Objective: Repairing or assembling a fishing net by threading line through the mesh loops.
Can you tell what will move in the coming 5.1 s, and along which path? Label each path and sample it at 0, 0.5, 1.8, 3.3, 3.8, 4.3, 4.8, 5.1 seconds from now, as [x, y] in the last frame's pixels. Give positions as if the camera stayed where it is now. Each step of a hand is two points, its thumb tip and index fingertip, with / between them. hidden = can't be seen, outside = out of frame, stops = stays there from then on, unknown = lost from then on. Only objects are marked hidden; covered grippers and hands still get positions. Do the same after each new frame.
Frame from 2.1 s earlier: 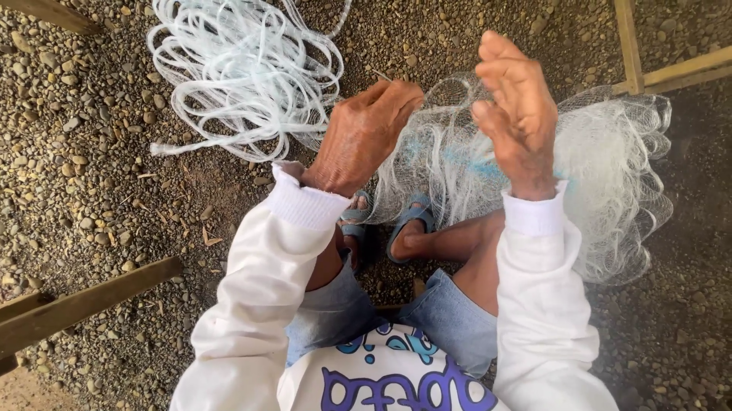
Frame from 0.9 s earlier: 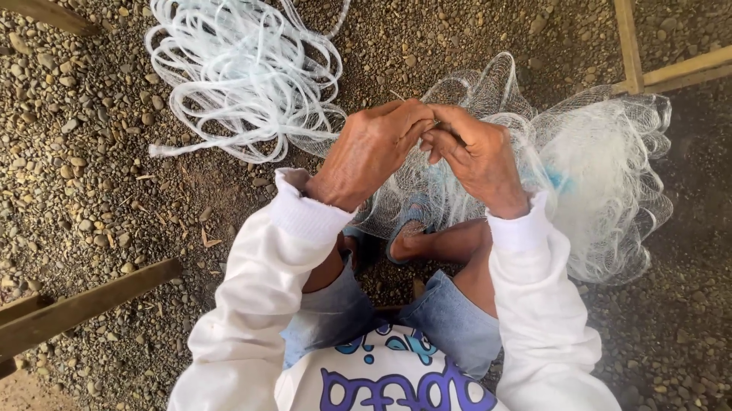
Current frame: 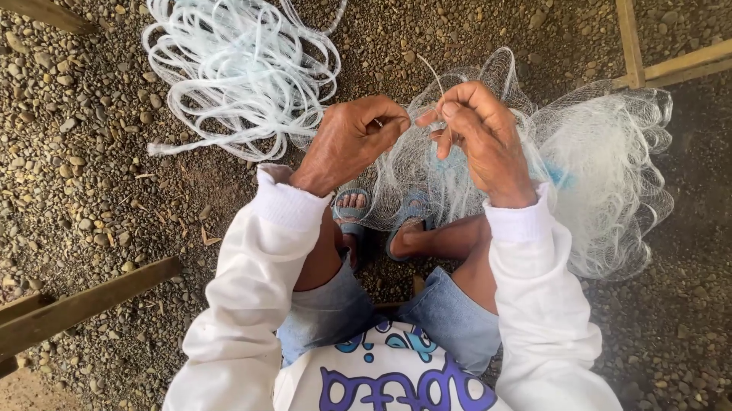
white mesh fishing net: [440, 166] [435, 166] [420, 160] [434, 161] [435, 159] [433, 168] stops
thin nylon threading line: [437, 80] [440, 76] [402, 103] [427, 106] [440, 91] [443, 78] [437, 80] [435, 79]
left hand: [401, 122]/[407, 125] [409, 117]/[411, 117] [376, 94]/[377, 96] [408, 104]/[423, 99] [391, 116]/[404, 121] [410, 121]/[418, 122] [411, 114]/[417, 112] [410, 117]/[415, 118]
right hand: [447, 110]/[438, 107] [447, 109]/[440, 105] [425, 124]/[418, 121] [438, 117]/[431, 86] [453, 114]/[444, 111] [445, 107]/[435, 107] stops

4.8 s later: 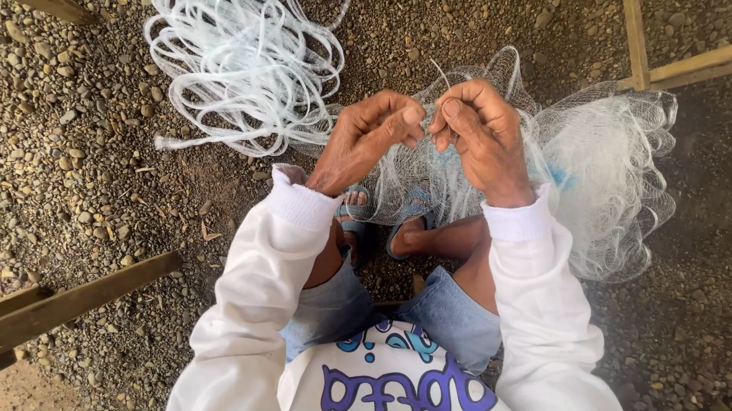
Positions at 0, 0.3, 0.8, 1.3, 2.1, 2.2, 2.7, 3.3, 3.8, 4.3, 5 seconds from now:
white mesh fishing net: [440, 169] [440, 169] [436, 167] [435, 154] [422, 158] [422, 159] [440, 171] [442, 162] [443, 154] [436, 153] [431, 158]
thin nylon threading line: [445, 79] [443, 78] [447, 79] [435, 92] [412, 100] [412, 102] [431, 109] [463, 73] [468, 79] [463, 77] [423, 101]
left hand: [418, 113]/[424, 112] [417, 116]/[422, 117] [407, 106]/[409, 109] [400, 102]/[396, 107] [390, 95]/[388, 95] [394, 98]/[395, 97] [418, 116]/[428, 112] [414, 122]/[425, 114] [395, 131]/[402, 135] [392, 111]/[399, 113] [397, 99]/[406, 94]
right hand: [451, 106]/[441, 106] [449, 107]/[441, 106] [450, 106]/[442, 103] [456, 102]/[449, 101] [438, 106]/[430, 107] [436, 107]/[428, 106] [435, 119]/[429, 89] [455, 109]/[454, 89] [462, 97]/[463, 89] [458, 101]/[456, 95] [445, 118]/[439, 117]

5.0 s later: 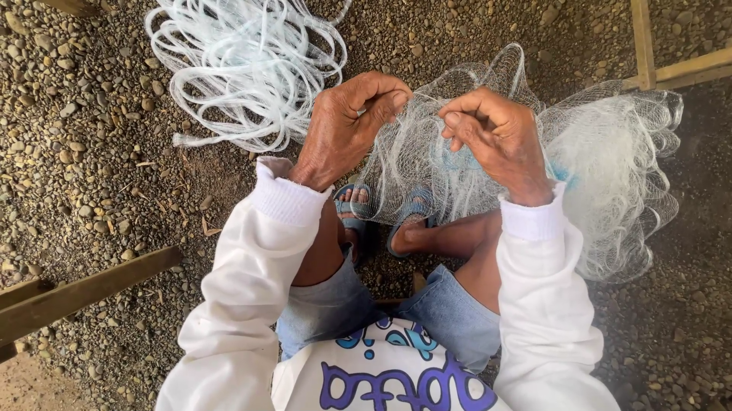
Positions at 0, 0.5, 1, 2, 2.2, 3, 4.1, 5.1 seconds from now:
thin nylon threading line: [428, 99] [453, 84] [426, 106] [432, 117] [433, 115] [429, 116] [470, 97] [449, 91]
left hand: [401, 97]/[411, 92] [398, 111]/[416, 96] [394, 104]/[410, 81] [422, 122]/[432, 109] [424, 116]/[435, 106] [418, 109]/[433, 101] [416, 136]/[422, 139] [410, 92]/[417, 104]
right hand: [450, 116]/[443, 115] [459, 103]/[453, 103] [450, 120]/[442, 121] [445, 126]/[438, 123] [442, 127]/[434, 124] [433, 130]/[421, 124] [475, 122]/[463, 125] [454, 120]/[448, 119]

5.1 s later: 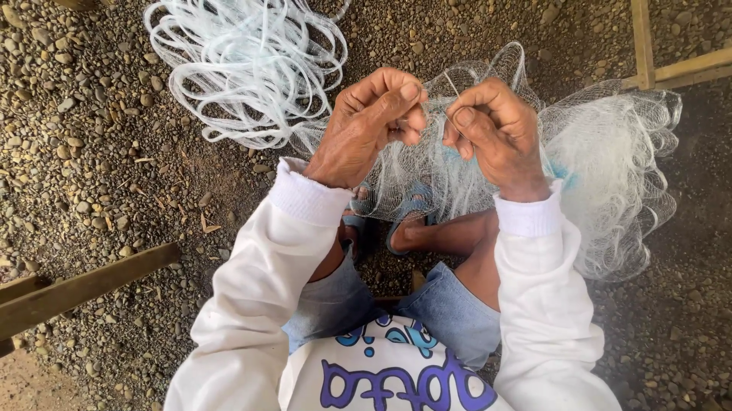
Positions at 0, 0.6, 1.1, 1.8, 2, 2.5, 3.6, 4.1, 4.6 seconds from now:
white mesh fishing net: [437, 162] [433, 157] [436, 157] [437, 154] [440, 153] [436, 153] [425, 152] [432, 160] [434, 165]
thin nylon threading line: [453, 87] [434, 94] [430, 97] [434, 85] [437, 82] [444, 80] [417, 101] [416, 97] [424, 104]
left hand: [414, 87]/[421, 99] [406, 89]/[405, 104] [402, 87]/[401, 105] [399, 89]/[402, 105] [396, 92]/[399, 106] [392, 95]/[396, 110] [388, 94]/[388, 103] [416, 104]/[422, 106] [417, 99]/[426, 103]
right hand: [457, 116]/[451, 115] [448, 116]/[445, 109] [449, 113]/[442, 107] [448, 114]/[458, 90] [447, 110]/[462, 88] [453, 103]/[465, 86] [439, 104]/[440, 105] [434, 102]/[430, 101] [431, 109]/[432, 102]

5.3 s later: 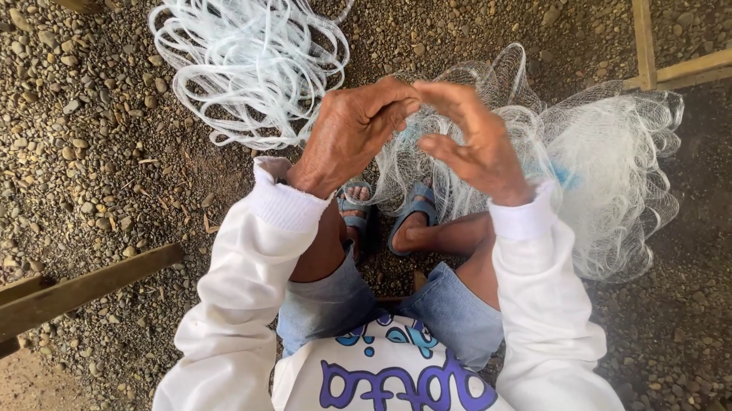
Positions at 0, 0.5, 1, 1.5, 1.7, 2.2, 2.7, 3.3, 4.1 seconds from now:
thin nylon threading line: [383, 75] [429, 106] [467, 65] [470, 63] [469, 61] [465, 64] [457, 67] [447, 78] [434, 88]
left hand: [416, 104]/[420, 108] [415, 111]/[424, 94] [410, 129]/[405, 144] [417, 124]/[418, 132] [428, 125]/[426, 132] [428, 113]/[425, 124] [409, 98]/[415, 106] [401, 90]/[408, 106] [393, 85]/[399, 101]
right hand: [422, 139]/[424, 87] [443, 112]/[436, 109] [465, 99]/[455, 101] [468, 95]/[459, 99] [465, 95]/[458, 97] [465, 96]/[455, 97] [458, 98]/[448, 99] [445, 110]/[436, 105] [438, 112]/[432, 103]

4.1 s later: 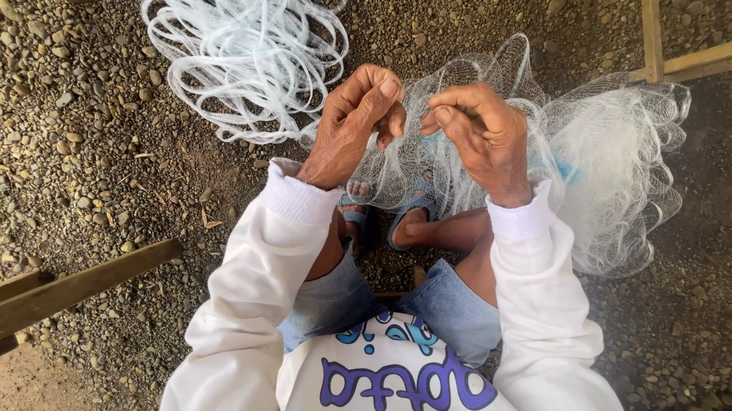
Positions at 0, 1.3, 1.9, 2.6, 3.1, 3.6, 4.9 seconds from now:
thin nylon threading line: [436, 85] [440, 80] [407, 119] [405, 123] [414, 119] [438, 120] [504, 88]
left hand: [393, 83]/[399, 99] [400, 94]/[405, 106] [398, 105]/[400, 114] [391, 104]/[392, 110] [403, 113]/[404, 119] [407, 117]/[408, 123] [410, 126]/[411, 131]
right hand: [440, 110]/[434, 101] [439, 110]/[433, 100] [424, 126]/[417, 123] [426, 128]/[419, 129] [433, 124]/[427, 119] [446, 154]/[433, 95] [467, 107]/[467, 96]

